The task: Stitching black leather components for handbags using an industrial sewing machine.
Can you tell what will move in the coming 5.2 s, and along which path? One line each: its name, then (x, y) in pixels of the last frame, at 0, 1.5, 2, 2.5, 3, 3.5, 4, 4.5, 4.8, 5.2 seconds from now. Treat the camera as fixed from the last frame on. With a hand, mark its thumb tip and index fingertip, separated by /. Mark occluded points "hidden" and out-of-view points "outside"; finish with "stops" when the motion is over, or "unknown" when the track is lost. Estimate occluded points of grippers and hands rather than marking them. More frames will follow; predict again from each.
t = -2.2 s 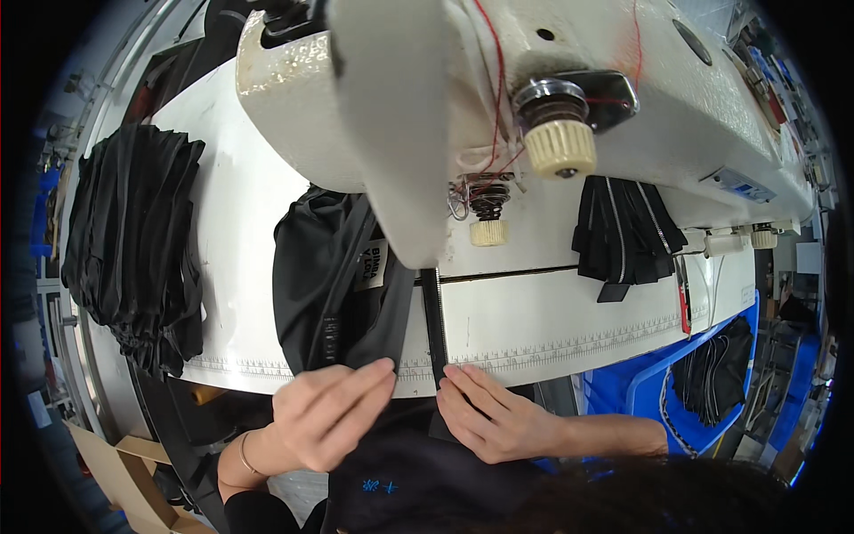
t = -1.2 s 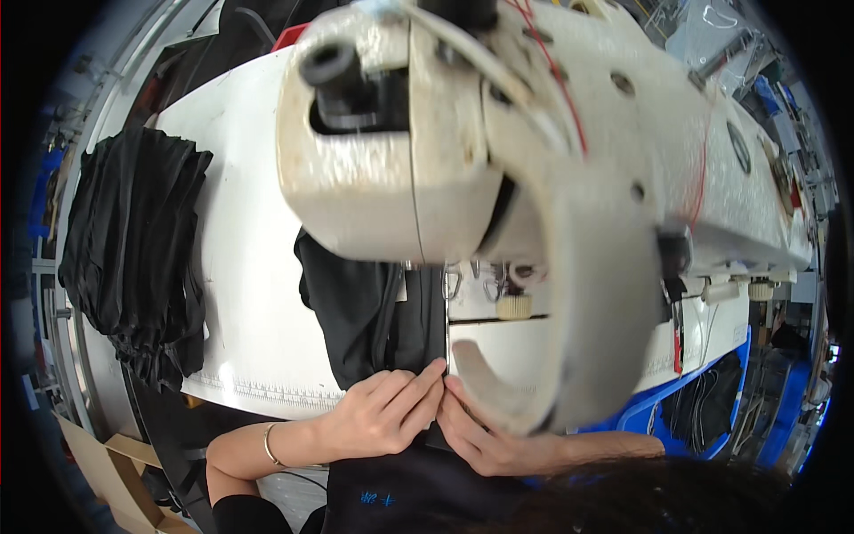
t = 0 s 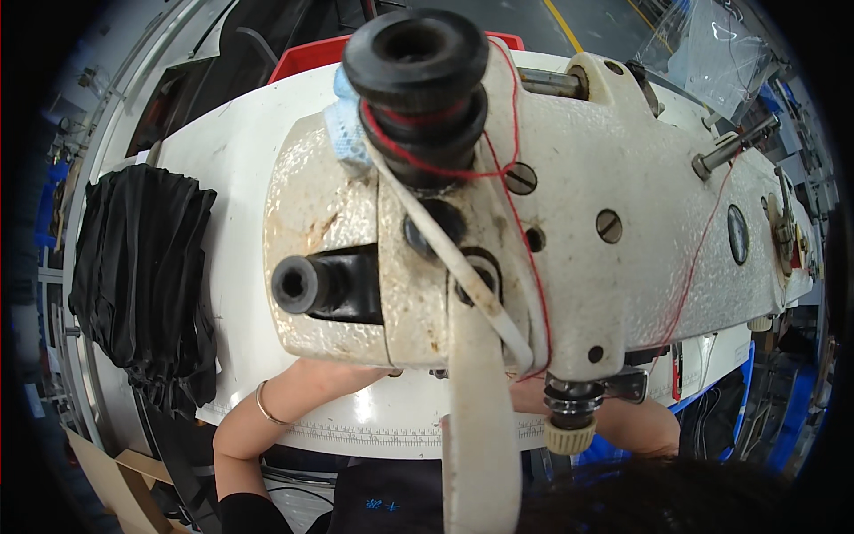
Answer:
black fabric pouch with label: hidden (318, 357) (295, 353) (271, 345) (293, 279) (285, 274) (301, 283) (280, 318) (315, 332) (310, 323)
black zipper strip: hidden (388, 520) (418, 426) (407, 433) (430, 382) (427, 394) (428, 390) (433, 512) (433, 512) (429, 373)
left hand: (387, 353)/(404, 332) (386, 413)/(415, 401) (376, 385)/(362, 343) (390, 345)/(392, 320) (400, 248)/(416, 230) (411, 243)/(423, 216) (285, 372)/(292, 355) (213, 362)/(226, 346) (259, 278)/(265, 264) (357, 360)/(364, 336)
right hand: (458, 373)/(454, 354) (420, 495)/(414, 477) (408, 339)/(405, 340) (435, 406)/(409, 393) (465, 345)/(441, 321) (465, 342)/(444, 330) (448, 484)/(419, 472) (354, 310)/(350, 278) (360, 377)/(356, 366) (403, 398)/(390, 369)

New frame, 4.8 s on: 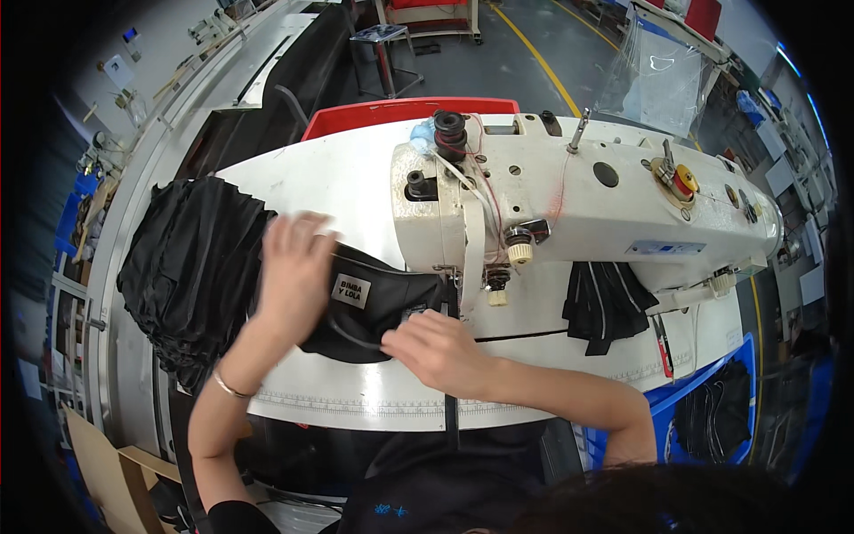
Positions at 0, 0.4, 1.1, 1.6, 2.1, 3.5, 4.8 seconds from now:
black fabric pouch with label: (363, 304) (359, 298) (348, 277) (325, 260) (321, 278) hidden (331, 313)
black zipper strip: (451, 400) (449, 315) (454, 345) (454, 349) (454, 353) hidden (451, 360)
left hand: (326, 260)/(332, 251) (392, 331)/(400, 306) (419, 311)/(429, 290) (414, 305)/(427, 288) (412, 331)/(427, 309) (413, 344)/(425, 323) (429, 346)/(443, 324)
right hand: (394, 346)/(391, 335) (425, 378)/(416, 350) (466, 426)/(434, 387) (472, 349)/(457, 329) (472, 349)/(470, 336) (484, 345)/(485, 334) (469, 360)/(464, 342)

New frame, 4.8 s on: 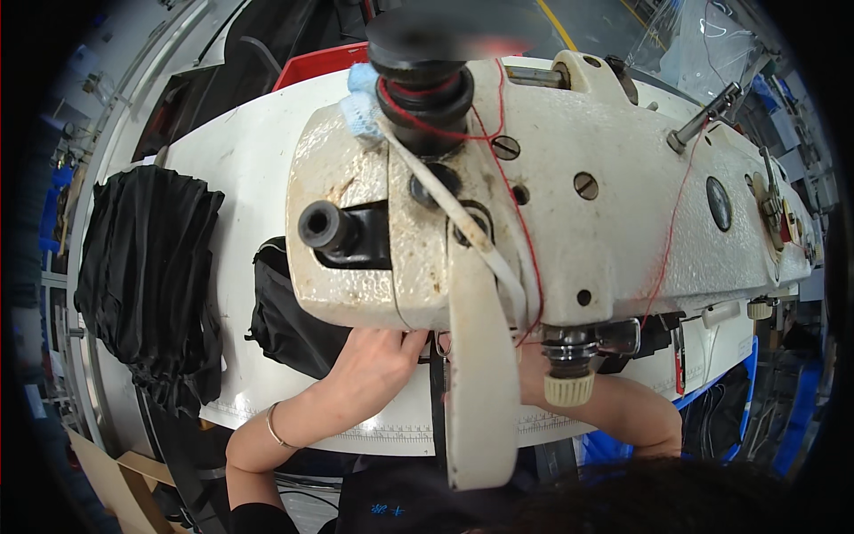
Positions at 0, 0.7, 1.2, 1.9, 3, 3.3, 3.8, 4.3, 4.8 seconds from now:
black fabric pouch with label: (291, 320) (277, 287) (282, 310) (294, 283) (309, 277) (306, 276) (298, 278) (292, 286) (301, 352)
black zipper strip: (436, 394) (440, 397) (438, 400) (439, 396) (442, 374) (412, 387) (416, 394) (448, 387) (444, 402)
left hand: (411, 355)/(428, 327) (404, 349)/(421, 327) (410, 336)/(431, 312) (410, 340)/(426, 325) (414, 323)/(431, 302) (412, 326)/(432, 300) (402, 338)/(415, 315) (380, 314)/(400, 298) (410, 370)/(429, 347)
right hand: (459, 367)/(453, 347) (457, 357)/(445, 333) (454, 369)/(449, 348) (458, 367)/(435, 342) (483, 349)/(470, 336) (457, 363)/(445, 345) (459, 349)/(448, 331) (472, 364)/(471, 357) (461, 385)/(464, 376)

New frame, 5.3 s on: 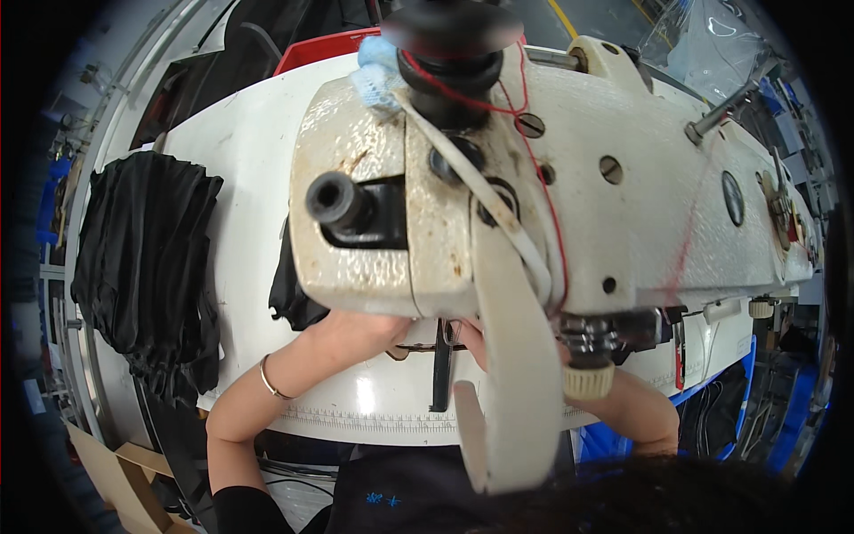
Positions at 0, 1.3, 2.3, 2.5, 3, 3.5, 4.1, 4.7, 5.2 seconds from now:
black fabric pouch with label: (288, 287) (353, 310) (387, 358) (368, 343) hidden hidden hidden (332, 326) (330, 323)
black zipper strip: (442, 363) (450, 354) (449, 346) hidden hidden hidden hidden hidden hidden
left hand: (404, 311)/(422, 296) (334, 388)/(353, 369) (426, 420)/(439, 405) (423, 386)/(439, 364) (402, 333)/(415, 311) (402, 345)/(423, 329) (393, 346)/(416, 332) (407, 345)/(431, 328) (406, 340)/(433, 324)
right hand: (464, 343)/(457, 330) (478, 421)/(468, 411) (481, 430)/(468, 409) (483, 394)/(468, 373) (473, 349)/(478, 344) (476, 339)/(470, 320) (479, 335)/(471, 317) (483, 338)/(477, 324) (466, 344)/(463, 333)

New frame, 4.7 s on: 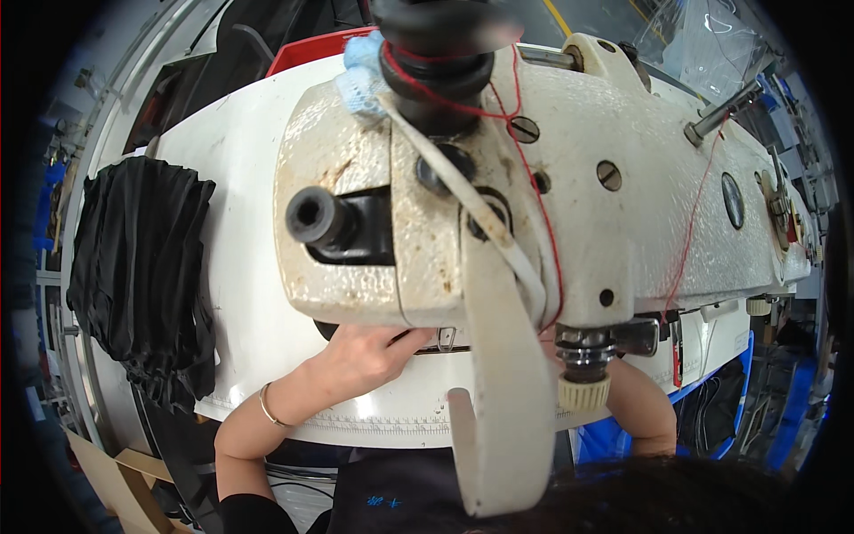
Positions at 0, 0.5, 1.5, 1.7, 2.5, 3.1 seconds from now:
black fabric pouch with label: (327, 330) (325, 327) (324, 321) (322, 324) (346, 185) (348, 184)
left hand: (403, 347)/(426, 330) (401, 342)/(428, 327) (397, 342)/(432, 324) (398, 343)/(428, 324) (406, 296)/(422, 270) (410, 283)/(423, 260)
right hand: (479, 339)/(473, 325) (462, 345)/(459, 334) (471, 335)/(467, 326) (459, 343)/(452, 328) (478, 310)/(477, 307) (475, 302)/(471, 296)

